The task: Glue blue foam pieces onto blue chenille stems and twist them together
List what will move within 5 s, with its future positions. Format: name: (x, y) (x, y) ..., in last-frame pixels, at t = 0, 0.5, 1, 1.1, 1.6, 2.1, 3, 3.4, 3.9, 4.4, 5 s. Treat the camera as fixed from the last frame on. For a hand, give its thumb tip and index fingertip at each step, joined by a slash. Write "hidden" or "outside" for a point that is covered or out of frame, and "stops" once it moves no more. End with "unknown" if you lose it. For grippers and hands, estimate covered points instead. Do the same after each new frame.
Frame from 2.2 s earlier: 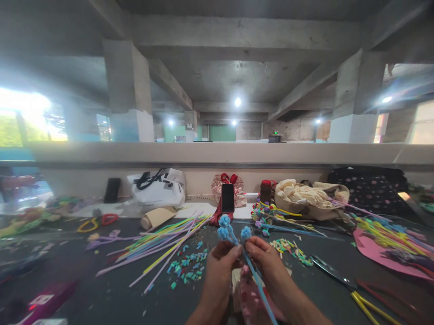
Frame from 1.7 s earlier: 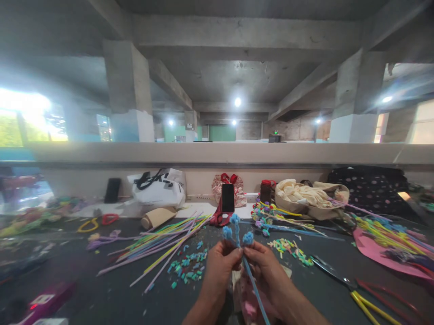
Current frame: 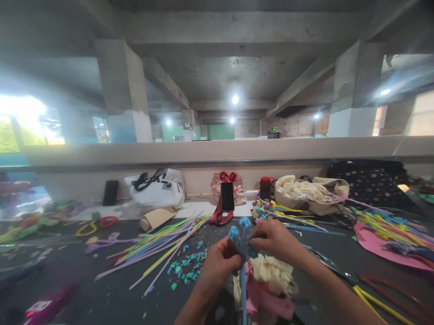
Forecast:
blue chenille stem flower sprig: (243, 257) (237, 249) (235, 247) (233, 247) (234, 250) (233, 247) (242, 248) (241, 245) (241, 246) (236, 247) (237, 248)
left hand: (247, 261)/(243, 257) (238, 247)/(235, 245) (234, 242)/(230, 239) (234, 242)/(229, 239) (236, 246)/(229, 240) (235, 242)/(232, 238) (245, 250)/(240, 246) (244, 247)/(239, 250) (239, 243)/(237, 243) (238, 242)/(234, 249) (237, 241)/(235, 248)
right hand: (254, 244)/(251, 247) (240, 253)/(240, 258) (238, 259)/(235, 265) (238, 259)/(235, 266) (239, 265)/(237, 275) (241, 246)/(241, 252) (244, 245)/(243, 240) (243, 243)/(242, 241) (242, 248)/(240, 248) (236, 249)/(237, 254) (236, 250)/(236, 252)

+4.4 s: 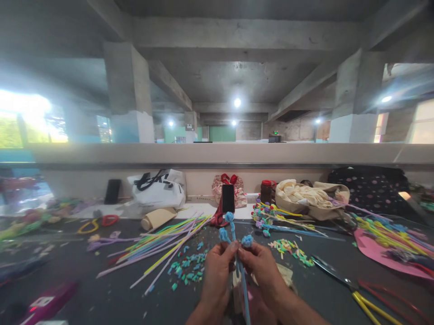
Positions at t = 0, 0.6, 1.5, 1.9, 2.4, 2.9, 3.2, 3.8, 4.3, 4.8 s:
blue chenille stem flower sprig: (237, 249) (238, 250) (241, 272) (245, 271) (253, 248) (244, 252) (244, 251) (237, 248) (237, 251) (239, 252)
left hand: (239, 244)/(235, 251) (238, 244)/(235, 250) (232, 259)/(230, 256) (234, 254)/(228, 261) (223, 236)/(230, 232) (245, 253)/(242, 249) (245, 252)/(241, 246) (237, 245)/(232, 244) (236, 243)/(235, 235) (238, 247)/(235, 243)
right hand: (237, 251)/(238, 256) (237, 252)/(237, 254) (246, 274)/(251, 286) (250, 274)/(252, 275) (252, 248)/(247, 246) (243, 252)/(243, 252) (245, 250)/(242, 249) (243, 251)/(242, 259) (239, 256)/(241, 266) (240, 257)/(244, 266)

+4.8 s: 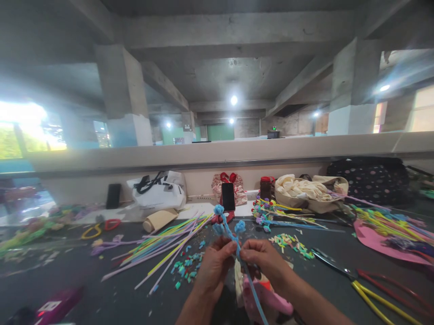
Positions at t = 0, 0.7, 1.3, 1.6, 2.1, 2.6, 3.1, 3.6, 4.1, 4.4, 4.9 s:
blue chenille stem flower sprig: (238, 248) (238, 245) (237, 243) (236, 241) (237, 242) (237, 242) (237, 243) (238, 243) (244, 239) (254, 282) (252, 300)
left hand: (237, 244)/(234, 241) (236, 241)/(234, 235) (238, 245)/(233, 238) (237, 243)/(234, 237) (238, 243)/(233, 239) (240, 244)/(234, 238) (241, 246)/(236, 239) (241, 244)/(240, 245) (224, 234)/(232, 232) (255, 263)/(253, 276) (257, 288)/(254, 289)
right hand: (240, 254)/(243, 262) (244, 252)/(245, 261) (244, 249)/(245, 263) (247, 246)/(246, 257) (245, 254)/(249, 261) (245, 250)/(249, 258) (244, 253)/(249, 259) (246, 253)/(249, 261) (257, 247)/(257, 250) (265, 275)/(262, 273) (264, 282)/(255, 285)

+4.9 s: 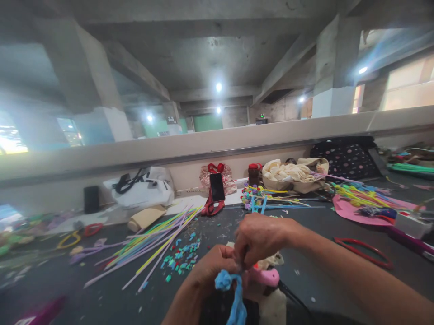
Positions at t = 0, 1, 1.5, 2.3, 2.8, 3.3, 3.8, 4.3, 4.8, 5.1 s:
blue chenille stem flower sprig: (237, 283) (238, 246) (235, 245) (239, 243) (238, 244) (242, 249) (243, 248) (237, 247) (235, 246) (231, 246)
left hand: (242, 270)/(240, 272) (239, 241)/(239, 250) (237, 240)/(237, 248) (241, 242)/(239, 248) (240, 239)/(239, 249) (245, 247)/(243, 255) (248, 249)/(245, 255) (240, 240)/(237, 248) (239, 237)/(235, 246) (236, 237)/(231, 245)
right hand: (248, 264)/(241, 268) (239, 238)/(242, 242) (240, 239)/(243, 238) (242, 240)/(241, 247) (239, 238)/(239, 239) (242, 243)/(241, 237) (240, 242)/(240, 237) (241, 239)/(236, 223) (242, 238)/(239, 219) (242, 240)/(240, 217)

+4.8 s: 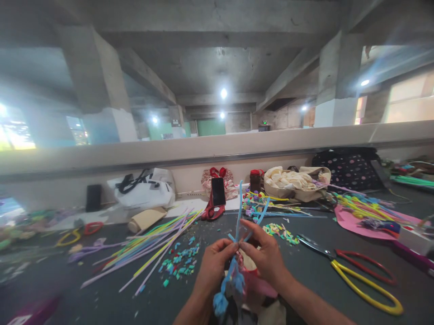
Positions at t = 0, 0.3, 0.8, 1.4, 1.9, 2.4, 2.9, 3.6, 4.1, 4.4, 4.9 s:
blue chenille stem flower sprig: (235, 253) (231, 252) (230, 259) (235, 265) (240, 274) (234, 269) (239, 258) (237, 264) (236, 262) (236, 262) (243, 271)
left hand: (240, 244)/(236, 253) (236, 244)/(232, 251) (236, 253)/(234, 255) (241, 260)/(237, 261) (247, 263)/(247, 269) (243, 259)/(240, 264) (241, 248)/(243, 258) (242, 252)/(240, 259) (238, 251)/(238, 256) (240, 251)/(239, 259) (252, 264)/(248, 268)
right hand: (243, 245)/(240, 225) (242, 247)/(241, 223) (240, 252)/(230, 250) (243, 253)/(247, 256) (248, 253)/(249, 264) (240, 250)/(239, 254) (251, 247)/(244, 252) (248, 248)/(245, 253) (248, 250)/(241, 252) (247, 248)/(245, 254) (250, 259)/(255, 261)

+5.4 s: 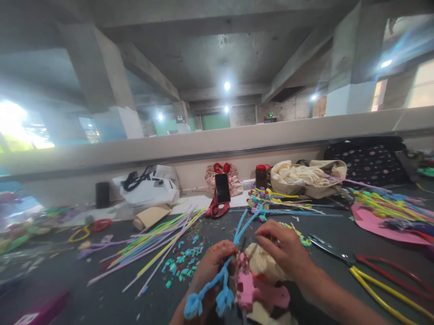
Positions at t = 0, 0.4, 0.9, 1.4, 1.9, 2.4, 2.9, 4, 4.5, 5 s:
blue chenille stem flower sprig: (230, 257) (237, 257) (237, 257) (239, 261) (241, 265) (239, 267) (234, 265) (246, 269) (239, 273) (244, 284)
left hand: (237, 247)/(234, 255) (240, 248)/(239, 257) (241, 251)/(240, 258) (243, 251)/(242, 257) (244, 256)/(244, 261) (244, 253)/(245, 259) (241, 251)/(239, 255) (247, 252)/(253, 263) (246, 259)/(246, 266) (250, 263)/(251, 277)
right hand: (258, 239)/(254, 238) (246, 249)/(243, 254) (246, 254)/(245, 262) (249, 253)/(246, 254) (252, 254)/(245, 252) (251, 257)/(245, 256) (244, 251)/(239, 253) (253, 252)/(248, 247) (253, 256)/(241, 255) (256, 265)/(255, 268)

